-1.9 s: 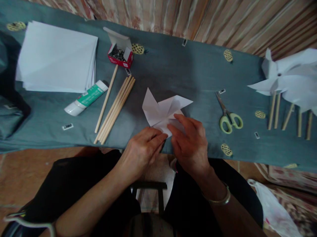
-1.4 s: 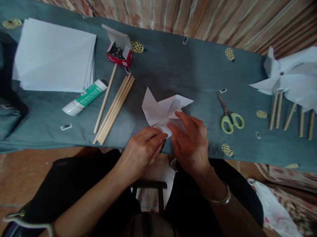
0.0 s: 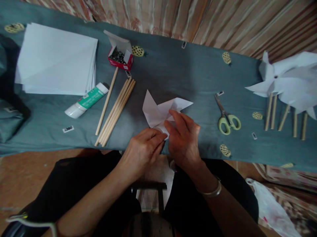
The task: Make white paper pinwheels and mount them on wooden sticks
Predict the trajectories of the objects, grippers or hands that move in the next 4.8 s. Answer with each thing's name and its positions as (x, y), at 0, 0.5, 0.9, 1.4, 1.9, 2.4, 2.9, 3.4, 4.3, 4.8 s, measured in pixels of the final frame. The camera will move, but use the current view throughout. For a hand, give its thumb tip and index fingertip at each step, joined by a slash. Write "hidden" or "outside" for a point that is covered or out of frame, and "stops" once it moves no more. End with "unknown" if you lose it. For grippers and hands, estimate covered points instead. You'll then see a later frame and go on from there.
white paper pinwheel: (164, 117) (165, 117) (164, 117) (164, 117) (163, 116) (161, 121) (172, 116) (173, 118) (171, 115) (169, 114)
left hand: (163, 142)/(168, 137) (163, 142)/(168, 138) (163, 142)/(168, 137) (163, 142)/(168, 138) (162, 143)/(167, 138) (145, 127)/(151, 121) (147, 119)/(145, 103) (152, 116)/(154, 103) (161, 117)/(167, 114) (156, 112)/(165, 111)
right hand: (169, 130)/(164, 124) (174, 129)/(166, 120) (171, 130)/(165, 120) (171, 130)/(164, 120) (169, 131)/(161, 120) (172, 129)/(163, 121) (188, 127)/(177, 112) (186, 126)/(174, 114) (181, 123)/(170, 118) (178, 124)/(167, 117)

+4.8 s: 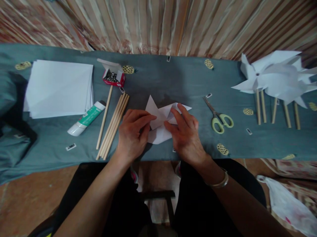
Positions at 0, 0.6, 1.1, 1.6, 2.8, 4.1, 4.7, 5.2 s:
left hand: (150, 122)/(158, 119) (161, 127)/(165, 125) (151, 122)/(161, 120) (137, 123)/(151, 119) (125, 132)/(136, 125) (100, 134)/(104, 120) (93, 136)/(97, 125) (93, 135)/(96, 123)
right hand: (173, 129)/(161, 125) (181, 125)/(167, 119) (174, 127)/(165, 125) (173, 129)/(160, 125) (164, 134)/(162, 131) (113, 98)/(111, 97) (112, 81)/(117, 84) (110, 81)/(114, 81)

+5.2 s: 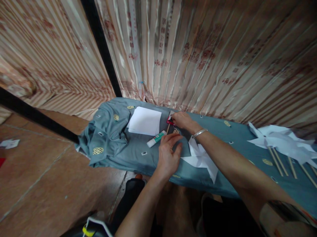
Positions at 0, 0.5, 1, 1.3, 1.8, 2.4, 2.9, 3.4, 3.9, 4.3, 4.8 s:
white paper pinwheel: (201, 159) (201, 159) (201, 159) (201, 159) (201, 159) (201, 159) (201, 159) (203, 154) (206, 156) (205, 158) (208, 153)
small metal thumbtack: hidden (174, 117) (198, 152) (214, 166) (235, 179) (238, 184) (237, 168) (221, 160) (224, 162) (222, 162) (226, 163)
left hand: (179, 144)/(184, 138) (179, 143)/(184, 138) (206, 155)/(201, 155) (221, 171)/(216, 169) (244, 184)/(236, 185) (245, 189)/(237, 191) (222, 163)/(216, 175) (201, 149)/(189, 135) (213, 160)/(204, 148) (212, 163)/(207, 157) (218, 157)/(211, 153)
right hand: (174, 120)/(173, 120) (175, 117)/(173, 120) (200, 152)/(197, 152) (215, 168)/(212, 168) (239, 184)/(232, 178) (243, 190)/(238, 186) (241, 174)/(238, 172) (222, 162)/(221, 162) (224, 164)/(223, 163) (224, 164)/(222, 162) (229, 166)/(227, 166)

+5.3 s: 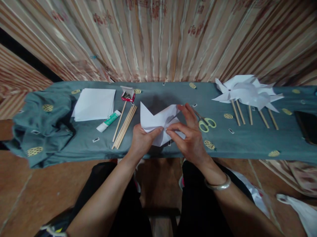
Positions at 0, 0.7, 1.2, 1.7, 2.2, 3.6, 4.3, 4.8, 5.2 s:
right hand: (169, 131)/(168, 131) (168, 132)/(166, 133) (167, 133)/(165, 134) (168, 132)/(166, 132) (167, 131)/(171, 120) (164, 132)/(164, 128) stops

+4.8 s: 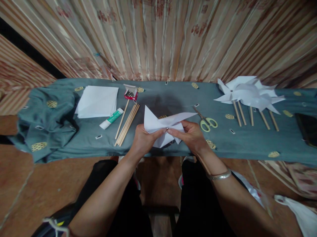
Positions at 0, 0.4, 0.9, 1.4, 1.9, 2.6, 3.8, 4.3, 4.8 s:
white paper pinwheel: (167, 128) (166, 128) (166, 129) (167, 130) (177, 130) (164, 143) (181, 142) (179, 139) (177, 140)
wooden stick: hidden hidden hidden hidden hidden hidden (179, 126) (183, 126) (185, 129)
left hand: (168, 131)/(164, 127) (168, 130)/(164, 127) (167, 131)/(164, 126) (168, 132)/(166, 127) (137, 119)/(137, 114) (135, 117)/(137, 115) (180, 131)/(178, 131) (179, 136)/(174, 133) (180, 137)/(172, 140)
right hand: (167, 131)/(166, 126) (167, 130)/(166, 127) (166, 131)/(166, 127) (167, 131)/(167, 128) (179, 131)/(179, 130) (167, 143)/(166, 144) (192, 140)/(188, 133) (195, 137)/(189, 131) (197, 141)/(195, 129)

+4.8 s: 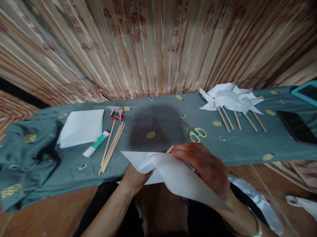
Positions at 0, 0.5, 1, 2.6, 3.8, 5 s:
white paper pinwheel: (159, 167) (158, 168) (159, 169) (167, 156) (150, 168) (149, 168)
wooden stick: (169, 150) (169, 151) (169, 152) hidden (147, 219) (145, 220)
left hand: (164, 161)/(158, 164) (164, 163)/(161, 166) (163, 163)/(163, 165) (165, 163)/(163, 160) (152, 185)/(153, 177) (149, 183)/(153, 176)
right hand: (180, 167)/(173, 157) (178, 168)/(170, 157) (174, 167)/(170, 158) (172, 154)/(170, 156) (153, 166)/(154, 154) (153, 165)/(152, 168)

